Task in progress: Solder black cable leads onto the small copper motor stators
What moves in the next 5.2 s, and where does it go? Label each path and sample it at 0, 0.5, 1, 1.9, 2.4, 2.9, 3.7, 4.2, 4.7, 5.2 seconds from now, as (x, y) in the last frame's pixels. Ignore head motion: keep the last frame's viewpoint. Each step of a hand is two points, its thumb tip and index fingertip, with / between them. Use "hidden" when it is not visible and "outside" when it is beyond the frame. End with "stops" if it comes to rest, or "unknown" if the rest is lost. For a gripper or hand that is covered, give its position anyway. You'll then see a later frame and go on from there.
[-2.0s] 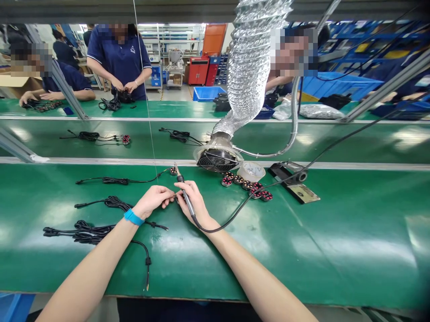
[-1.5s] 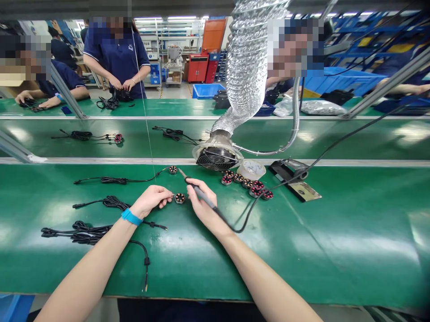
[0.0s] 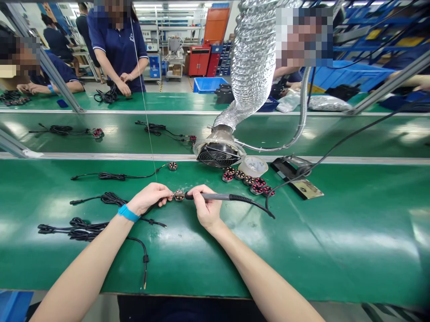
soldering iron: (210, 196) (211, 195) (211, 195) (210, 194) (192, 192) (184, 195) (186, 195) (187, 195) (204, 193) (206, 204)
thin solder wire: (151, 146) (151, 147) (152, 147) (152, 148) (152, 147) (153, 146) (147, 138) (150, 143) stops
right hand: (195, 190)/(189, 197) (197, 189)/(191, 196) (197, 189)/(191, 195) (198, 186)/(191, 191) (183, 190)/(179, 179) (179, 194)/(171, 183) (181, 199)/(173, 186) (181, 197)/(176, 184) (195, 186)/(190, 186) (193, 195)/(187, 200)

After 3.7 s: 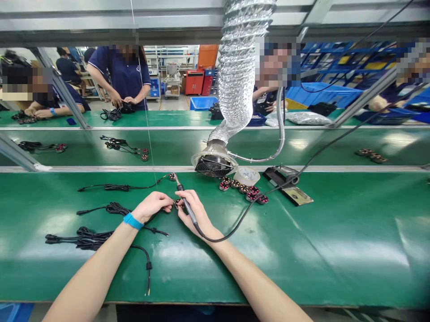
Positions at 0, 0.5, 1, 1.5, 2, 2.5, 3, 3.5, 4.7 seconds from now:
soldering iron: (186, 203) (187, 203) (203, 200) (205, 211) (206, 209) (207, 206) (205, 207) (205, 203) (188, 201)
right hand: (182, 207)/(175, 195) (182, 206)/(177, 193) (194, 194)/(190, 195) (193, 202)/(187, 208) (194, 200)/(189, 206) (196, 198)/(190, 204) (194, 199)/(189, 206) (195, 196)/(189, 200) (181, 202)/(177, 191)

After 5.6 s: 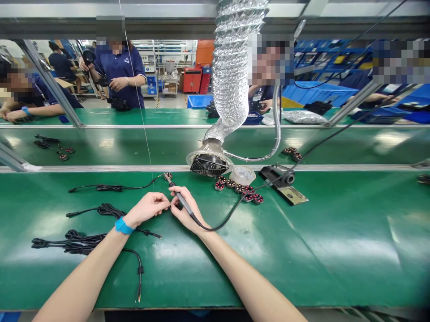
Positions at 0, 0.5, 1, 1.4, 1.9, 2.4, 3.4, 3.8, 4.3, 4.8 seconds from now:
soldering iron: (181, 199) (183, 202) (182, 202) (182, 203) (183, 202) (181, 202) (190, 197) (193, 198) stops
copper motor stator: (172, 206) (174, 205) (175, 203) (175, 203) (176, 204) (174, 202) (176, 201) (175, 201) (170, 186) (170, 182)
bundled black cable: (107, 210) (107, 209) (108, 209) (108, 209) (108, 210) (108, 210) (110, 213) (110, 213) (106, 214) (127, 212)
thin solder wire: (149, 155) (143, 153) (140, 152) (141, 152) (141, 153) (142, 153) (131, 179) (159, 157) (152, 155) (154, 153)
left hand: (171, 204)/(169, 209) (167, 205)/(165, 207) (169, 202)/(165, 205) (171, 202)/(168, 206) (171, 200)/(166, 207) (172, 198)/(165, 209) (154, 179)/(156, 184) (178, 199)/(172, 190) (174, 194)/(175, 178) (171, 189)/(173, 181)
right hand: (174, 204)/(169, 190) (175, 206)/(172, 192) (176, 207)/(171, 191) (176, 207)/(171, 191) (177, 207)/(172, 191) (176, 205)/(170, 192) (186, 195)/(180, 186) (188, 190)/(184, 182) (189, 191)/(186, 183) (191, 190)/(187, 183)

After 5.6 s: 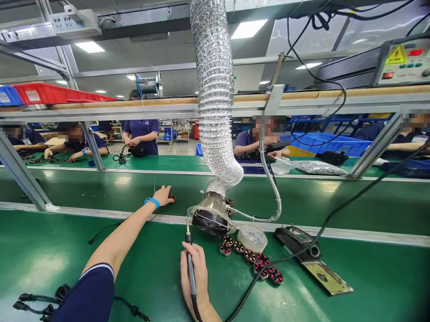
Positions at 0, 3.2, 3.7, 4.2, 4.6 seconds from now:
soldering iron: (191, 264) hidden (174, 249) (218, 273) (285, 293)
thin solder wire: (155, 183) hidden hidden hidden (146, 211)

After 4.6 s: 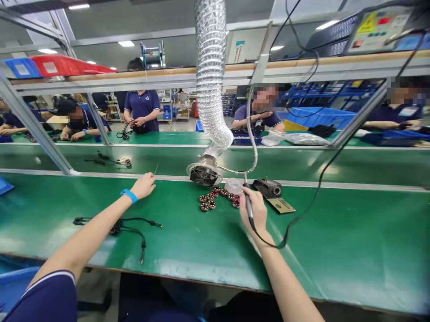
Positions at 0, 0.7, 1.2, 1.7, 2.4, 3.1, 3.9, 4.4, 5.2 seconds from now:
soldering iron: (249, 204) (209, 207) (184, 206) (185, 205) stops
copper motor stator: (204, 207) (203, 204) (177, 206) stops
thin solder wire: (156, 169) (153, 161) (153, 165) (164, 166) (161, 166) (174, 171) (157, 168) (156, 167) (164, 167)
left hand: (156, 185)/(158, 182) (160, 195)/(159, 200) (168, 193)/(170, 199) (174, 201)/(179, 202) (173, 200)/(176, 200) (173, 205)/(173, 206) (176, 200)/(172, 207) (176, 198)/(172, 206) (174, 198)/(177, 200)
right hand: (241, 195)/(239, 190) (203, 210)/(202, 198) (181, 211)/(176, 200) (177, 209)/(177, 197) stops

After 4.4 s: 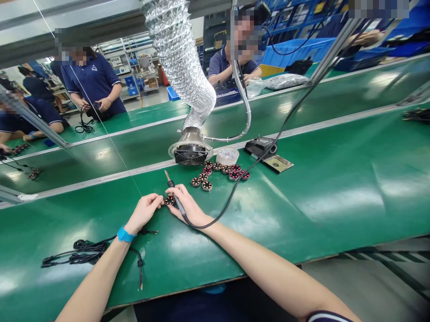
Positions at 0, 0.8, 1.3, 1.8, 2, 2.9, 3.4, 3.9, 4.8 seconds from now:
copper motor stator: (169, 200) (168, 203) (168, 204) (169, 205) (169, 204) (163, 210) stops
bundled black cable: (85, 245) (85, 245) (85, 245) (85, 245) (85, 246) (100, 241) stops
thin solder wire: (126, 165) (137, 162) (130, 166) (136, 168) (124, 173) (134, 171) (135, 171) (138, 171) (127, 173)
left hand: (164, 196)/(163, 205) (162, 196)/(166, 197) (165, 201)/(165, 206) (156, 218)/(155, 219) (153, 233)/(150, 231) (163, 206)/(166, 207) (165, 210)/(167, 213) (165, 210)/(165, 214) (165, 209)/(163, 217)
right hand: (172, 205)/(165, 193) (172, 207)/(165, 195) (170, 208)/(164, 196) (172, 208)/(165, 195) (173, 208)/(166, 195) (166, 204)/(167, 192) (165, 206)/(164, 194) (167, 206)/(165, 195) (168, 207)/(160, 204)

